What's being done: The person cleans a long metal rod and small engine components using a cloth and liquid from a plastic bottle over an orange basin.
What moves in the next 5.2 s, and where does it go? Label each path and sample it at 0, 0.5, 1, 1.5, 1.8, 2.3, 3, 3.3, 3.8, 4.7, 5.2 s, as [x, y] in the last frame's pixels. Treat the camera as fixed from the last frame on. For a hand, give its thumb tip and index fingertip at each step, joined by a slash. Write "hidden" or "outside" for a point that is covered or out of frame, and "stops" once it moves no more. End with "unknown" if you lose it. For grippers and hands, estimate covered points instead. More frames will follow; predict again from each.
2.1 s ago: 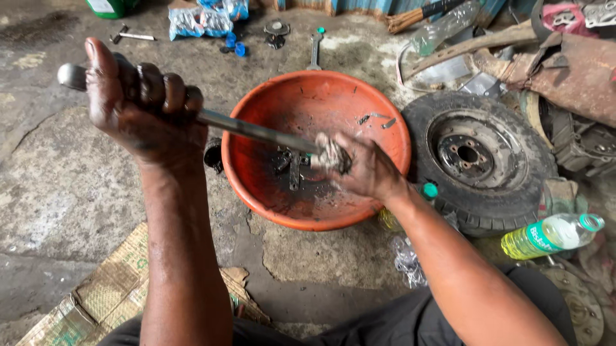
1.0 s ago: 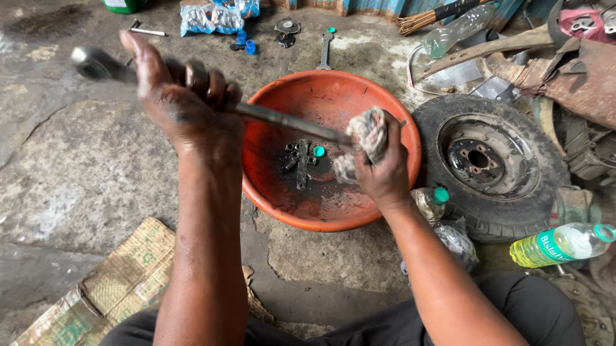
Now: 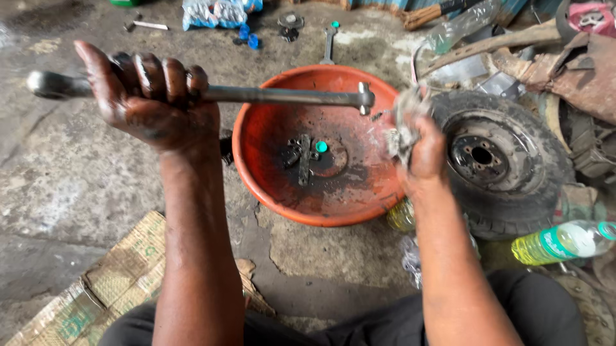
long metal rod: [212, 93] [224, 102] [232, 98] [275, 108] [253, 115] [275, 123] [313, 51] [282, 172] [303, 169] [302, 87] [291, 98]
dirty grey cloth: [404, 125] [367, 108] [350, 120] [336, 138] [355, 147] [275, 86] [340, 109] [229, 95] [241, 100] [338, 130] [312, 171]
left hand: [76, 61]/[134, 107] [112, 53]/[165, 105] [138, 50]/[177, 98] [220, 52]/[234, 90] [167, 44]/[199, 88] [242, 77]/[254, 63] [332, 100]/[330, 86] [229, 88]/[222, 82] [234, 84]/[235, 67] [310, 94]/[322, 106] [253, 58]/[287, 52]
right hand: [401, 115]/[388, 104] [368, 99]/[370, 85] [367, 109]/[358, 89] [333, 151]/[334, 118] [349, 152]/[352, 117] [331, 157]/[338, 127] [338, 125]/[335, 137] [322, 208]/[332, 217] [369, 216]/[374, 223] [348, 166]/[349, 166] [322, 173]/[317, 164]

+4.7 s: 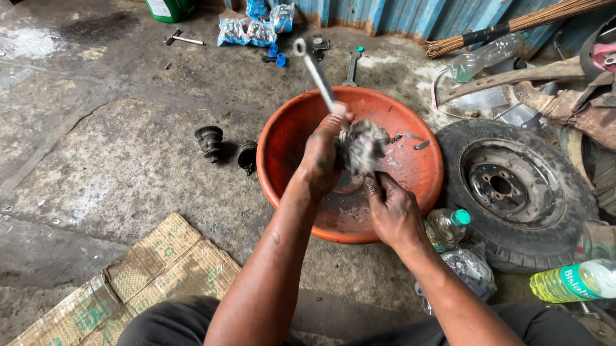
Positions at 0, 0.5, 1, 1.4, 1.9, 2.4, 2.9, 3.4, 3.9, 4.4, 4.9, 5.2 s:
long metal rod: [332, 104] [323, 113] [258, 118] [299, 162] [351, 205] [353, 217] [357, 214] [357, 211] stops
dirty grey cloth: [362, 146] [335, 183] [363, 166] [374, 243] [401, 233] [392, 213] [372, 226] [376, 225] [378, 222] [377, 222] [374, 225] [372, 220]
left hand: [339, 111]/[349, 123] [294, 75]/[323, 71] [169, 88]/[209, 88] [291, 78]/[307, 103] [380, 196]/[371, 184] [396, 187]/[383, 163] [394, 178]/[390, 148] [397, 180]/[384, 147] [390, 179]/[384, 153] [387, 174]/[372, 144] [387, 180]/[372, 149] [385, 173]/[371, 145]
right hand: [369, 181]/[370, 182] [344, 186]/[339, 177] [382, 191]/[380, 168] [395, 242]/[384, 239] [415, 222]/[416, 204] [434, 179]/[430, 163] [404, 164]/[401, 145] [397, 166]/[395, 156] [397, 162]/[400, 153] [397, 158]/[404, 149] [392, 160]/[395, 149] [388, 164]/[390, 153]

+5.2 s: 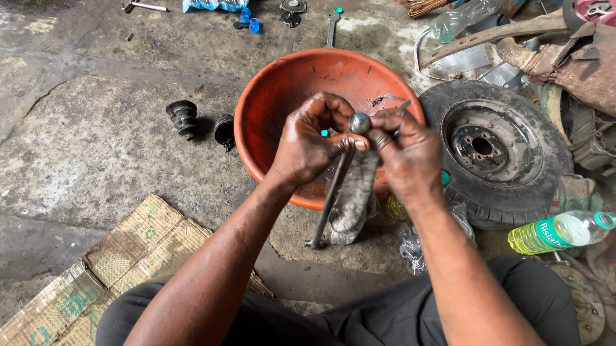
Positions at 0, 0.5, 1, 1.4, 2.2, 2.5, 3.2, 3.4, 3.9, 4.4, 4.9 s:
long metal rod: [337, 183] [344, 184] [342, 183] [349, 187] [330, 188] [337, 196] [335, 184] [326, 179] [287, 164] [200, 121] [226, 83]
dirty grey cloth: [354, 194] [362, 196] [358, 199] [317, 112] [351, 164] [375, 152] [494, 128] [380, 154] [436, 155] [320, 199] [349, 138]
left hand: [366, 144]/[350, 115] [363, 143]/[355, 125] [351, 120]/[348, 120] [154, 31]/[161, 51] [354, 160]/[346, 144] [358, 158]/[350, 151] [363, 159]/[364, 142] [347, 148]/[343, 132] [304, 106]/[293, 73] [99, 28]/[74, 8] [195, 53]/[228, 63]
right hand: [368, 134]/[370, 122] [368, 131]/[372, 110] [358, 130]/[357, 115] [359, 133]/[366, 114] [365, 148]/[355, 124] [403, 135]/[388, 125] [440, 114]/[441, 98] [383, 144]/[402, 117] [437, 132]/[420, 120] [303, 201]/[305, 173] [356, 129]/[356, 117]

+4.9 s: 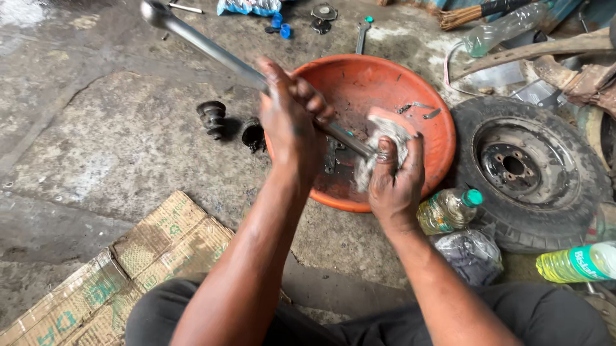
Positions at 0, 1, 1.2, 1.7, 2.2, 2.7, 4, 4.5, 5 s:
long metal rod: [269, 86] [257, 82] [227, 72] [241, 87] [282, 94] [250, 71] [258, 72] [219, 61] [263, 67]
dirty grey cloth: [383, 146] [384, 150] [356, 150] [314, 208] [357, 169] [366, 167] [361, 175] [349, 148] [416, 137]
left hand: [245, 57]/[273, 69] [237, 46]/[261, 85] [220, 50]/[247, 88] [216, 58]/[247, 89] [243, 44]/[264, 78] [195, 25]/[235, 76] [266, 54]/[274, 97] [240, 46]/[256, 96] [293, 54]/[291, 93]
right hand: [391, 138]/[391, 126] [387, 124]/[376, 121] [363, 152]/[364, 133] [320, 186]/[319, 177] [392, 143]/[371, 126] [362, 161]/[359, 143] [372, 146]/[366, 139] [389, 140]/[377, 127] [393, 120]/[394, 123]

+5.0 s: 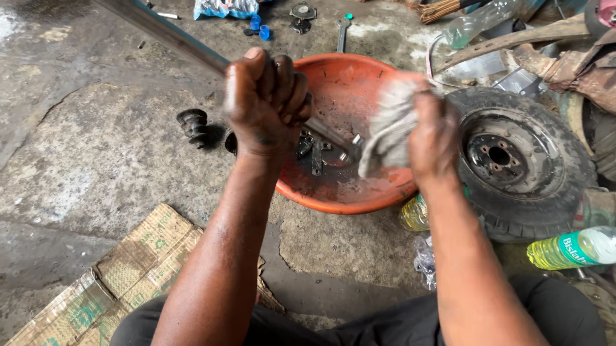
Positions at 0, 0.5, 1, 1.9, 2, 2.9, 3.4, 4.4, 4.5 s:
long metal rod: [226, 69] [251, 88] [252, 85] [194, 115] [194, 119] [304, 114] [273, 150] [282, 175] [275, 175]
dirty grey cloth: [393, 130] [310, 157] [296, 135] [321, 173] [385, 170] [162, 45] [219, 74] [222, 81] [157, 63]
left hand: [256, 54]/[259, 95] [196, 24]/[225, 53] [170, 20]/[213, 20] [15, 23]/outside outside [134, 43]/[168, 33] [221, 68]/[234, 81] [195, 68]/[217, 67] [150, 44]/[124, 36]
right hand: [369, 114]/[370, 117] [321, 168]/[329, 143] [300, 156]/[308, 126] [340, 186]/[342, 162] [374, 161]/[381, 147] [349, 202]/[360, 218] [320, 206]/[330, 212] [339, 255]/[339, 257] [326, 255]/[337, 253]

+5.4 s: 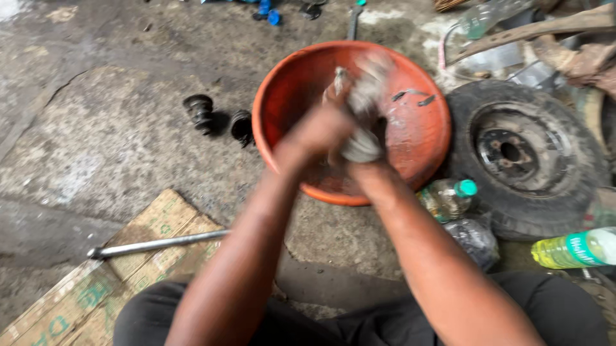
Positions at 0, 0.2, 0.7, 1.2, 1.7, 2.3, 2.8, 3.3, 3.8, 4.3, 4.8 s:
dirty grey cloth: [364, 106] [351, 129] [371, 101] [356, 76] [378, 134] [331, 254] stops
grimy plastic bottle with green cap and torn label: [445, 199] [445, 199] [445, 199] [445, 199] [445, 199] [445, 199] [472, 197] [595, 150] [530, 44] [532, 25] [512, 39]
small dark metal engine part: hidden hidden hidden hidden hidden hidden hidden [320, 148] [356, 150] [359, 144] [359, 141]
left hand: [338, 118]/[346, 96] [339, 118]/[342, 108] [343, 84]/[396, 86] [310, 76]/[359, 45] [323, 84]/[336, 57] [277, 79]/[280, 79] [310, 134]/[311, 132] [326, 128]/[332, 137] [362, 123]/[375, 121] [358, 123]/[375, 125] [357, 124]/[370, 118]
right hand: [310, 159]/[315, 128] [316, 170]/[319, 133] [377, 68]/[368, 72] [352, 86]/[355, 75] [384, 121]/[375, 110] [396, 231]/[403, 204] [457, 227]/[471, 198] [574, 162]/[531, 159] [448, 98]/[468, 74] [478, 78]/[497, 54] [457, 90]/[490, 61]

